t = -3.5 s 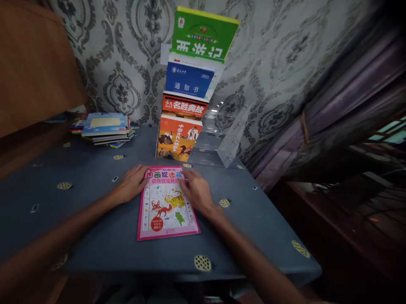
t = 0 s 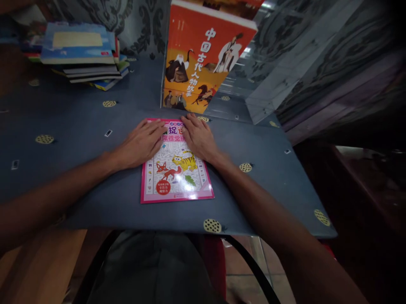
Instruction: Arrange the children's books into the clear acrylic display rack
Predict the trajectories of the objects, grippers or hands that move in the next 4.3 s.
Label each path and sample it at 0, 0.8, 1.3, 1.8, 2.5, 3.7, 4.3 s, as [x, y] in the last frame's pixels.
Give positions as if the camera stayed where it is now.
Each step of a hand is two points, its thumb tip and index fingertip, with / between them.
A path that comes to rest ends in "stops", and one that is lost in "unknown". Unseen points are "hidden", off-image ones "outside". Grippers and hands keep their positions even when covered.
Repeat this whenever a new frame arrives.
pink picture puzzle book: [176, 159] [176, 161] [175, 162] [174, 160] [171, 145] [167, 143] [166, 141]
left hand: [163, 142]/[169, 133] [163, 142]/[167, 132] [154, 133]/[156, 123] [154, 129]/[155, 115] [153, 121]/[161, 117] [160, 135]/[162, 118] [156, 132]/[159, 122]
right hand: [181, 126]/[180, 118] [183, 133]/[181, 125] [171, 144]/[165, 133] [181, 137]/[179, 125] unknown

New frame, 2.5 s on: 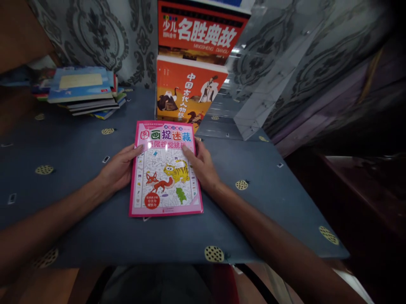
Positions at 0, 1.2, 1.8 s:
left hand: [147, 146]/[155, 142] [154, 161]/[156, 143] [149, 159]/[153, 147]

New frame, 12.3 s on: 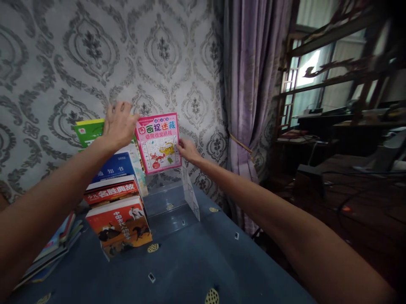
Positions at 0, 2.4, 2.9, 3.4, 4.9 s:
pink picture puzzle book: [159, 144] [159, 144] [160, 144] [161, 146] [169, 142]
left hand: [137, 122]/[141, 120] [141, 125]/[142, 119] [152, 128]/[145, 116] [154, 130]/[149, 117] [48, 303]/[82, 276]

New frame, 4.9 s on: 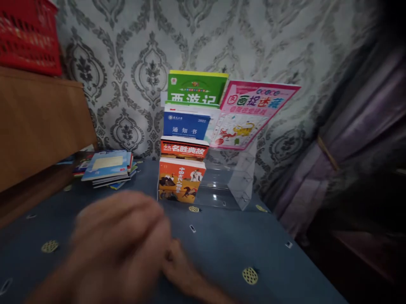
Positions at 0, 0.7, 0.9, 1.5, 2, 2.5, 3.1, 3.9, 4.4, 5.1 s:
light blue fairy tale book: [108, 164] [111, 163] [110, 163] [111, 194] [133, 261] [132, 266] [132, 262] [134, 264] [135, 270] [139, 264]
left hand: [146, 209]/[168, 204] [113, 178]/[111, 164] [109, 176]/[111, 165] [111, 215]/[118, 202] [166, 276]/[166, 262] [131, 214]/[138, 204] [130, 216]/[134, 208] [132, 221]/[130, 224] [129, 220]/[132, 219] [132, 247]/[136, 223]
right hand: [149, 253]/[140, 251] [149, 246]/[147, 248] [149, 246]/[147, 248] [153, 240]/[149, 236] [161, 233]/[157, 227] [153, 258]/[142, 251] [145, 303]/[147, 254] [113, 291]/[121, 256] [137, 258]/[151, 228] [156, 255]/[164, 228]

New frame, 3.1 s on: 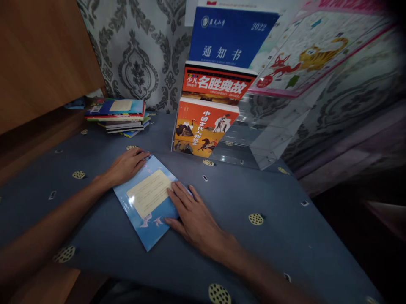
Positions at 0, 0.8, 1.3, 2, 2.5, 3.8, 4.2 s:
light blue fairy tale book: [150, 196] [155, 200] [154, 202] [158, 204] [159, 205] [158, 204] [157, 200]
left hand: [146, 160]/[150, 155] [148, 164]/[147, 167] [146, 163]/[149, 164] [150, 184]/[152, 167] [138, 198]/[142, 175] [152, 239]/[166, 212] [158, 226]/[156, 218]
right hand: [163, 222]/[163, 191] [136, 210]/[140, 189] [155, 193]/[166, 173] [171, 193]/[179, 174] [172, 193]/[178, 174] [169, 257]/[171, 208] [184, 229]/[176, 209]

